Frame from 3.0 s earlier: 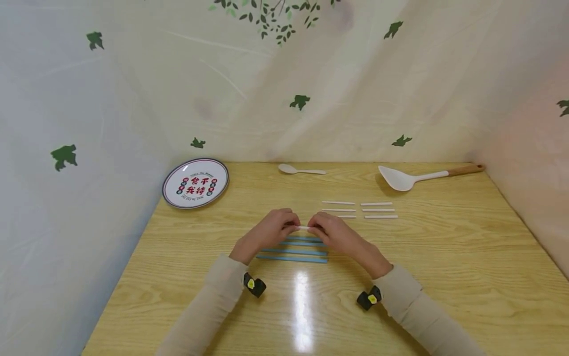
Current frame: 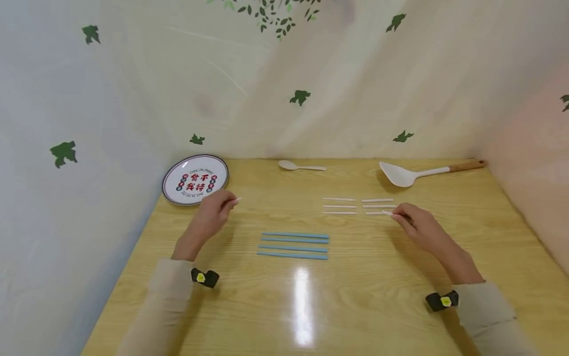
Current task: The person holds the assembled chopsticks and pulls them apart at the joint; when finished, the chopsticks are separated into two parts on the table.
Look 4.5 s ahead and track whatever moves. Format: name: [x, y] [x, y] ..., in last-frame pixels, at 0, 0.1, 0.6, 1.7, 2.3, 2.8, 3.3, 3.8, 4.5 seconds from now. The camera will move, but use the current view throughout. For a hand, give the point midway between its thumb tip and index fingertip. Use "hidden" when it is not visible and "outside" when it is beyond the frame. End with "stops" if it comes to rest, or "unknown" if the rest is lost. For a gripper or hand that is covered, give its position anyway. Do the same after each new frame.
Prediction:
white chopstick tip half: [229, 203] [244, 205] [308, 213] [344, 219] stops
white chopstick handle half: [397, 216] [395, 216] [396, 219] [385, 221] stops
left hand: [245, 203] [254, 204] [318, 214] [345, 218] [346, 218] [342, 214] [303, 216] [276, 227] [278, 233]
right hand: [393, 217] [392, 217] [393, 219] [382, 220] [381, 219] [381, 218] [367, 215] [336, 224] [323, 236]

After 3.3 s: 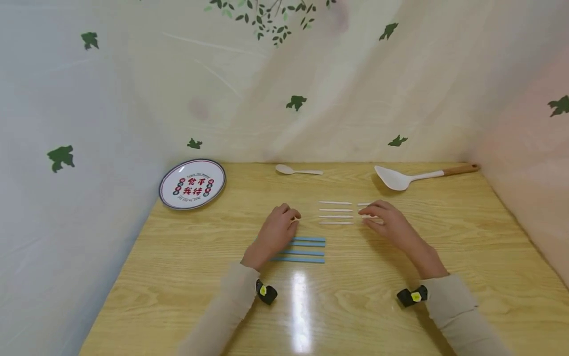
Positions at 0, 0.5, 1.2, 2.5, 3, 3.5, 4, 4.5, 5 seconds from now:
blue chopstick tip half: [276, 238] [276, 238] [278, 237] [286, 230] [287, 231] [288, 231] [288, 230] [291, 231] [238, 212]
blue chopstick handle half: [309, 239] [309, 239] [307, 240] [313, 231] [314, 233] [315, 232] [317, 231] [318, 232] [376, 221]
left hand: [300, 219] [273, 230] [275, 236] [297, 231] [298, 233] [298, 231] [298, 230] [305, 232] [250, 212]
right hand: [362, 218] [332, 227] [320, 240] [306, 233] [306, 234] [310, 232] [313, 231] [311, 233] [371, 223]

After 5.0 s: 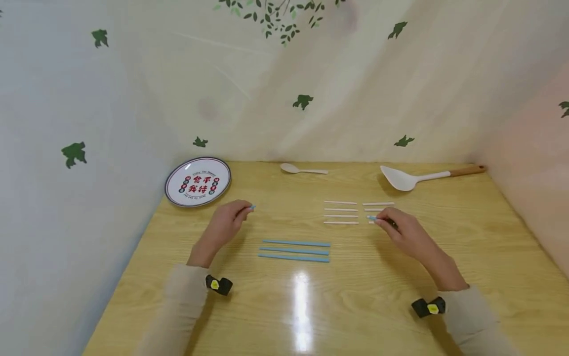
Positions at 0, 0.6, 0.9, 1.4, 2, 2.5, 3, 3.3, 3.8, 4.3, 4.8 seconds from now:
blue chopstick tip half: [244, 211] [309, 223] [338, 233] [344, 229] stops
blue chopstick handle half: [383, 222] [403, 238] [400, 237] [390, 229] stops
blue chopstick handle half: [313, 244] [313, 244] [313, 244] [313, 244] [313, 244] [313, 244] [313, 244] [313, 244] [313, 244] [312, 244] [317, 233]
left hand: [255, 211] [318, 222] [342, 230] [346, 230] [347, 229] [348, 226] [318, 227] [286, 228] [276, 239] [280, 240] [295, 237]
right hand: [377, 224] [396, 237] [394, 235] [382, 231] [382, 231] [383, 229] [367, 224] [347, 226] [324, 243] [324, 245] [322, 234]

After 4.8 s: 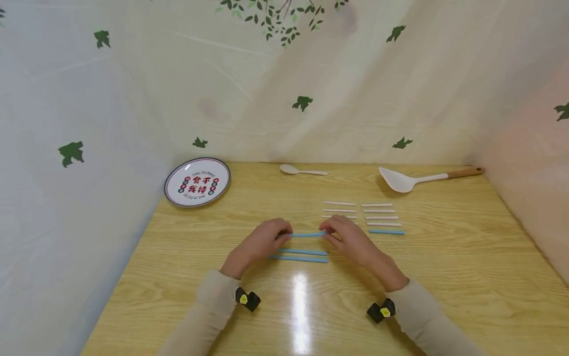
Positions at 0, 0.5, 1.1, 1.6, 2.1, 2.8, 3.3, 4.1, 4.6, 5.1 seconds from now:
blue chopstick tip half: [286, 235] [290, 234] [251, 222] [268, 221] [301, 227] [335, 239] [343, 241] stops
blue chopstick handle half: [317, 234] [319, 234] [352, 226] [359, 229] [376, 232] [398, 246] [398, 246] [393, 246] stops
left hand: [294, 237] [302, 235] [267, 221] [278, 220] [308, 225] [337, 236] [344, 239] [346, 239] [330, 235] [291, 237]
right hand: [321, 234] [308, 236] [339, 227] [350, 227] [370, 229] [390, 243] [388, 244] [384, 243] [380, 239] [347, 242]

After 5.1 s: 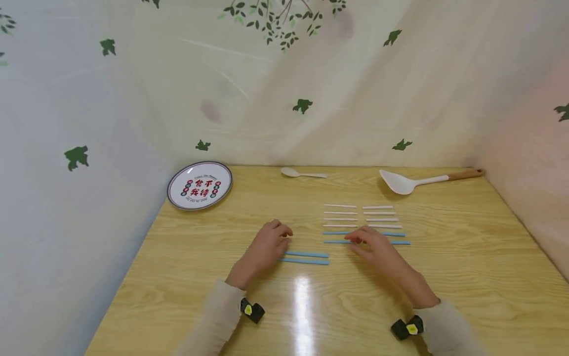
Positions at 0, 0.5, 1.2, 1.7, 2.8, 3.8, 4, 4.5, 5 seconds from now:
blue chopstick tip half: [289, 253] [289, 253] [283, 242] [290, 236] [291, 233] [260, 221] [255, 219] [304, 235] [340, 252]
blue chopstick handle half: [311, 254] [311, 254] [316, 246] [323, 237] [322, 233] [360, 228] [367, 228] [390, 234] [405, 253]
left hand: [292, 238] [280, 248] [285, 242] [302, 236] [304, 233] unknown
right hand: [348, 243] [321, 252] [324, 247] [316, 237] [315, 235] unknown

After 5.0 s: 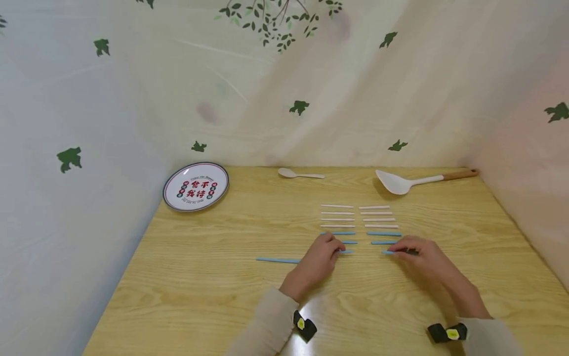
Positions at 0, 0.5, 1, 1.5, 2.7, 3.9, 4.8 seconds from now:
blue chopstick tip half: [337, 252] [341, 254] [341, 254] [342, 255] hidden [351, 255] hidden
blue chopstick: [290, 261] [290, 261] [290, 261] [290, 261] [290, 261] [295, 256] [298, 249]
left hand: [343, 250] [346, 250] [345, 250] [344, 249] [282, 254] [287, 255] [297, 250]
right hand: [392, 252] [388, 254] [387, 253] [386, 252] [314, 252] [305, 254] [305, 251]

